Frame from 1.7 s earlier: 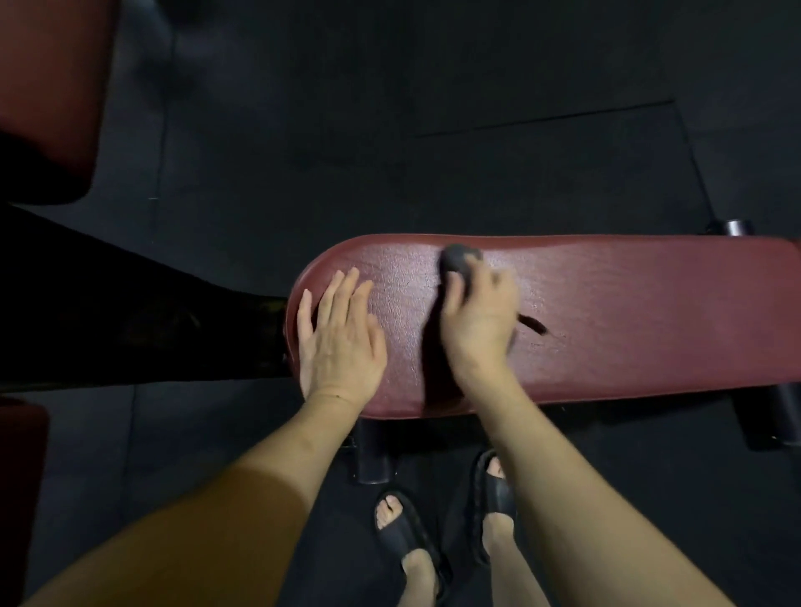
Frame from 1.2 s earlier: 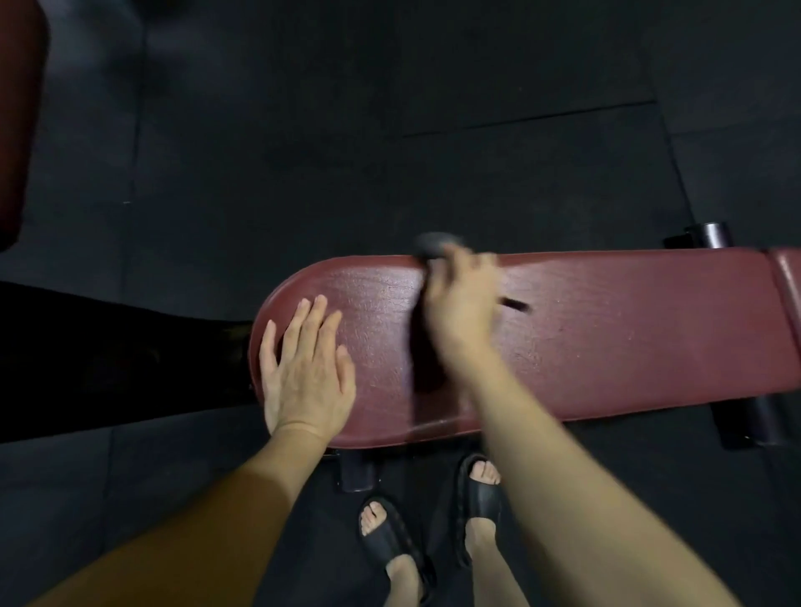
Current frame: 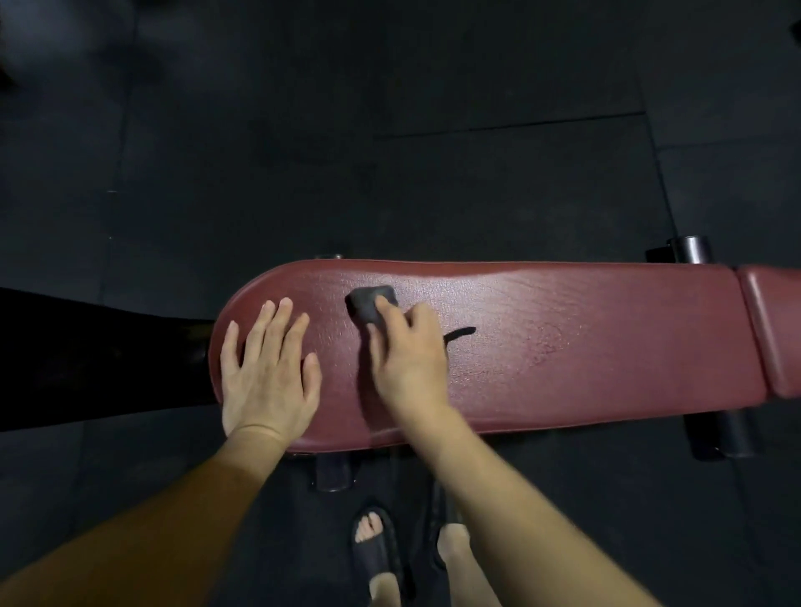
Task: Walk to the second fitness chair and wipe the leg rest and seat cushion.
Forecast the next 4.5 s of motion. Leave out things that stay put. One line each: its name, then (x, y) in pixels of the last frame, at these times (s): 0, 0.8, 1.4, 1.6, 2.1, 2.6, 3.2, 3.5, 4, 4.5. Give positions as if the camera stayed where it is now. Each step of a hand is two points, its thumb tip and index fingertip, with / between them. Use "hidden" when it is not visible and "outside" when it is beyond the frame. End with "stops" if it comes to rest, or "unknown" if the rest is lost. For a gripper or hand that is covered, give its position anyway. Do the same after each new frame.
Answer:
dark grey cleaning cloth: (374, 308) (491, 349) (437, 385) (383, 399) (523, 362) (497, 273) (522, 272) (609, 273) (623, 308) (615, 343)
left hand: (306, 352)/(292, 314) (306, 350)/(299, 315) (303, 349)/(302, 318) (306, 353)/(305, 322) (333, 354)/(332, 332) (468, 326)/(461, 294) (472, 323)/(458, 297) (473, 325)/(458, 298) stops
right hand: (374, 324)/(382, 303) (489, 366)/(504, 355) (432, 405)/(451, 393) (387, 421)/(401, 391) (528, 376)/(534, 358) (498, 286)/(501, 267) (529, 286)/(528, 267) (609, 283)/(612, 275) (623, 318)/(626, 313) (612, 356)/(616, 348)

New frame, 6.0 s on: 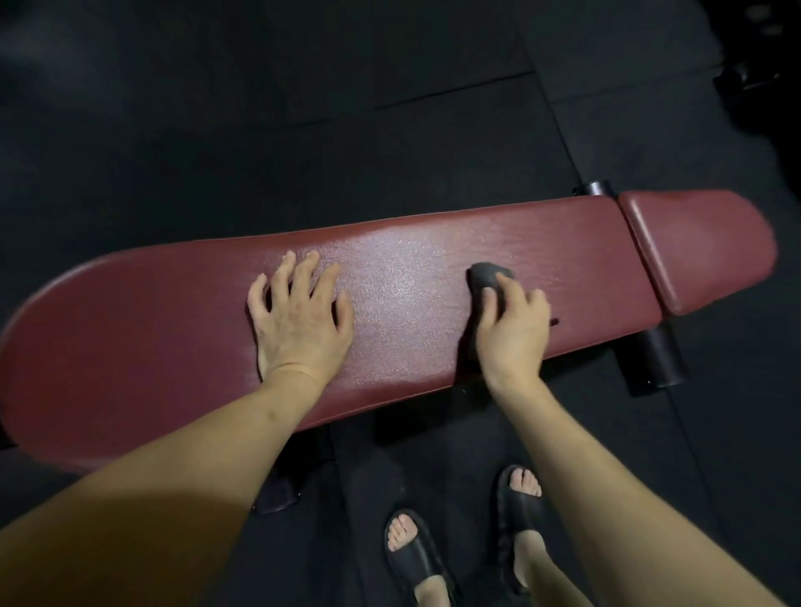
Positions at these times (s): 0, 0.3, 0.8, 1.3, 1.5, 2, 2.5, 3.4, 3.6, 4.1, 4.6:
dark grey cleaning cloth: (491, 283) (407, 257) (550, 213) (594, 192) (505, 196) (523, 207) (533, 223) (639, 245) (534, 285) (575, 285) (636, 286)
left hand: (337, 292)/(327, 268) (339, 293)/(330, 270) (411, 269)/(407, 243) (483, 242)/(470, 226) (480, 242)/(467, 227) (484, 244)/(467, 225) (486, 243)/(467, 225) (488, 244)/(471, 223) (488, 246)/(472, 225) (487, 245)/(476, 227) (490, 299)/(489, 278)
right hand: (490, 293)/(498, 283) (412, 268)/(415, 251) (558, 218)/(562, 216) (602, 196)/(602, 196) (509, 203)/(504, 197) (527, 217)/(522, 207) (539, 232)/(535, 223) (644, 247)/(647, 241) (536, 295)/(536, 282) (576, 295)/(579, 287) (632, 295)/(637, 294)

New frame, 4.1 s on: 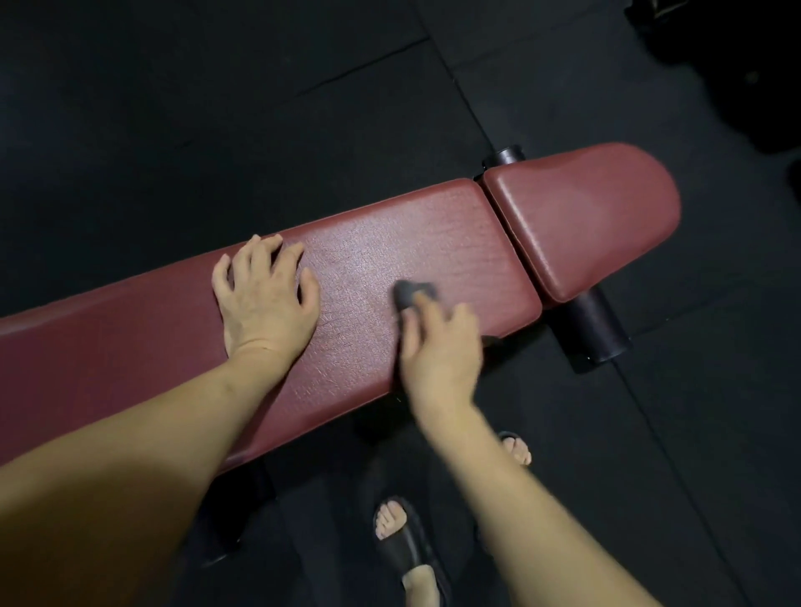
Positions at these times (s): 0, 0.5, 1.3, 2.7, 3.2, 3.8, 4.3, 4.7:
dark grey cleaning cloth: (416, 298) (496, 283) (345, 282) (473, 289) (574, 200) (528, 177) (512, 175) (541, 214)
left hand: (301, 271)/(293, 249) (302, 338)/(306, 311) (295, 364)/(294, 335) (370, 350)/(370, 323) (507, 264)/(499, 240) (513, 262)/(494, 247) stops
right hand: (415, 311)/(424, 298) (491, 295)/(502, 291) (355, 295)/(359, 281) (480, 302)/(475, 266) (588, 200)/(574, 176) (544, 185)/(533, 169) (516, 172)/(504, 162) (548, 210)/(542, 205)

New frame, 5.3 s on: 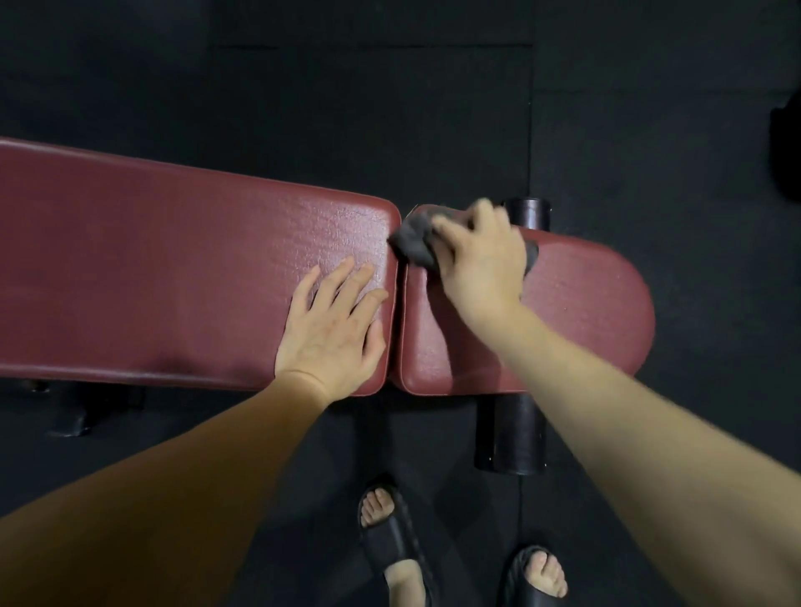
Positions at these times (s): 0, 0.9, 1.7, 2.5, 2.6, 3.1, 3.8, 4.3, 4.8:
dark grey cleaning cloth: (432, 238) (420, 352) (611, 340) (477, 292) (547, 292) (504, 245) (555, 232) (590, 241) (616, 282)
left hand: (373, 316)/(372, 289) (371, 315)/(373, 290) (413, 326)/(408, 299) (415, 328)/(402, 301) (415, 327)/(402, 299) (417, 327)/(405, 299) stops
right hand: (439, 234)/(442, 231) (418, 355)/(418, 340) (615, 345)/(623, 336) (474, 303)/(481, 294) (550, 292)/(549, 285) (512, 254)/(515, 243) (567, 225)/(570, 231) (600, 234)/(601, 237) (623, 282)/(624, 283)

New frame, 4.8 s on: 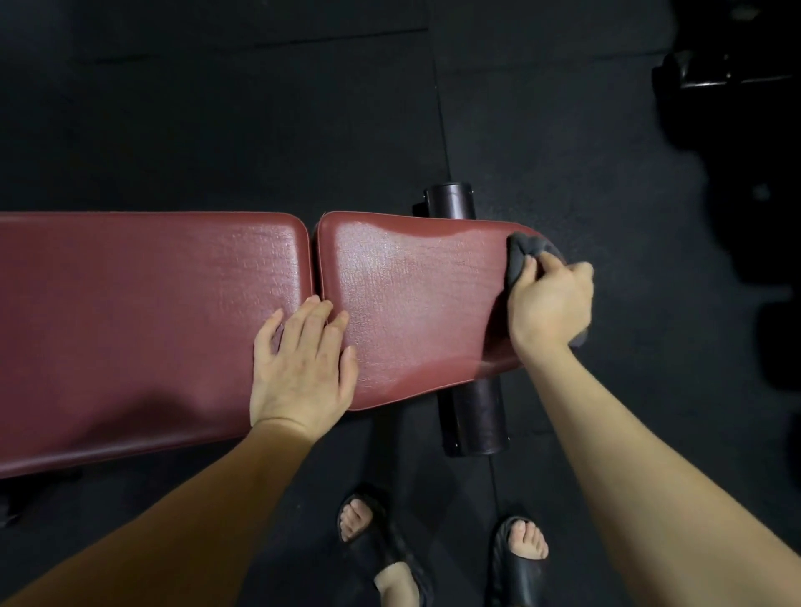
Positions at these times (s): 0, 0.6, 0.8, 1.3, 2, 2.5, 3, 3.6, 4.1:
dark grey cleaning cloth: (531, 259) (529, 256) (423, 220) (359, 261) (471, 343) (544, 316) (559, 270) (518, 234) (564, 324)
left hand: (342, 343)/(330, 313) (341, 343)/(330, 313) (341, 344)/(330, 314) (306, 350)/(311, 326) (303, 414)/(308, 380) (392, 354)/(399, 329) (402, 334)/(390, 312) (405, 338)/(390, 313) (410, 345)/(395, 319)
right hand: (536, 259)/(539, 258) (538, 255)/(542, 248) (424, 222)/(427, 220) (355, 252)/(362, 250) (469, 346)/(475, 329) (557, 313)/(558, 304) (567, 266)/(566, 263) (528, 227)/(527, 225) (574, 325)/(564, 327)

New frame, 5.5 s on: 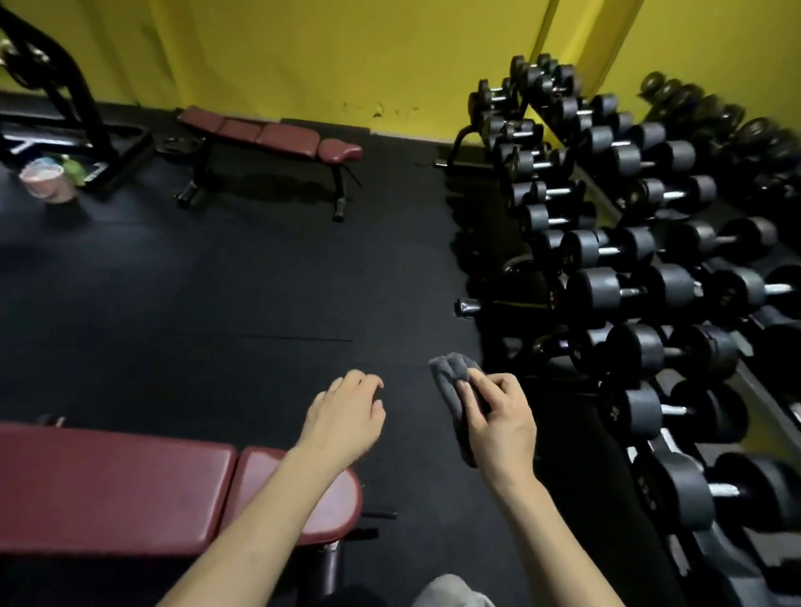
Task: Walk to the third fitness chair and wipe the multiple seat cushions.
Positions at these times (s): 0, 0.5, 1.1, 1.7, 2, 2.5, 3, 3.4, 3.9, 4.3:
dark grey cleaning cloth: (454, 383) (511, 294) (438, 168) (358, 98) (299, 78) (242, 49) (218, 42) (197, 41) (194, 78) (194, 100)
left hand: (377, 397)/(380, 382) (454, 313)/(447, 302) (403, 174)/(398, 170) (329, 104)/(323, 103) (273, 98)/(267, 95) (219, 53)/(215, 52) (200, 47)/(198, 47) (180, 43)/(179, 47) (171, 76)/(175, 81) (180, 106)/(180, 107)
right hand: (463, 387)/(466, 376) (517, 294)/(515, 289) (443, 165)/(441, 167) (362, 94)/(361, 99) (302, 74)/(300, 78) (244, 45)/(244, 48) (220, 37)/(221, 41) (198, 36)/(199, 40) (195, 75)/(199, 78) (196, 99)/(196, 99)

